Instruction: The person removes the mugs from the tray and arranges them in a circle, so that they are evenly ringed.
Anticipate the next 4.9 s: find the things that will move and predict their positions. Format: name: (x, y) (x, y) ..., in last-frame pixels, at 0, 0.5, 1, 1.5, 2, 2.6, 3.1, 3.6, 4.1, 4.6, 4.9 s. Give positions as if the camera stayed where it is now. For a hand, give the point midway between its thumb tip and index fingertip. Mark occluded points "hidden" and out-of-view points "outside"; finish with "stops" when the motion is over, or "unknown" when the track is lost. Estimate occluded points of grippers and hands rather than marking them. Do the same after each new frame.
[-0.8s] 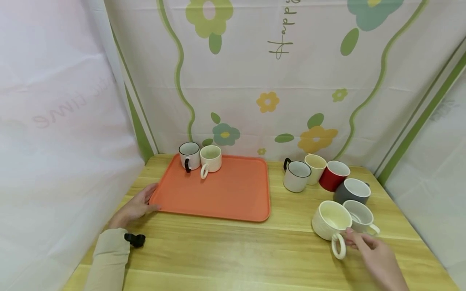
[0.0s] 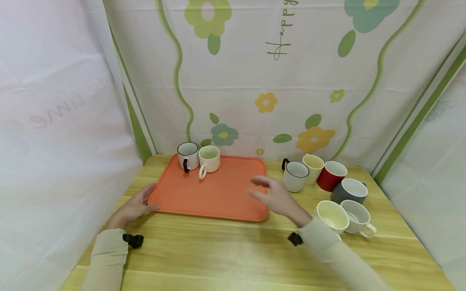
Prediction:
cream mug with loop handle: (209, 158) (209, 158) (210, 157) (206, 163) (212, 178) (258, 188) (292, 206) (298, 211) stops
right hand: (248, 186) (209, 174) (199, 171) (204, 178) (212, 188) (249, 207) (278, 222) (283, 226) (284, 227) (284, 224) (252, 204)

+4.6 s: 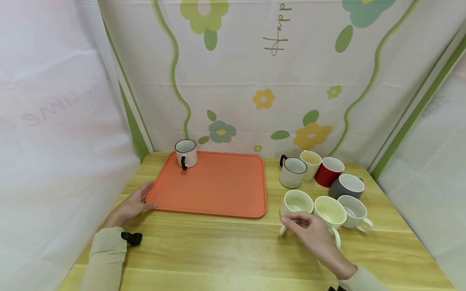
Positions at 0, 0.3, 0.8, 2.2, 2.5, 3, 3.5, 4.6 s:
white mug with black rim and handle: (186, 153) (186, 153) (186, 153) (182, 171) (192, 180) (250, 173) (278, 179) (284, 183)
right hand: (282, 219) (250, 200) (204, 169) (177, 184) (183, 186) (229, 179) (255, 179) (261, 184)

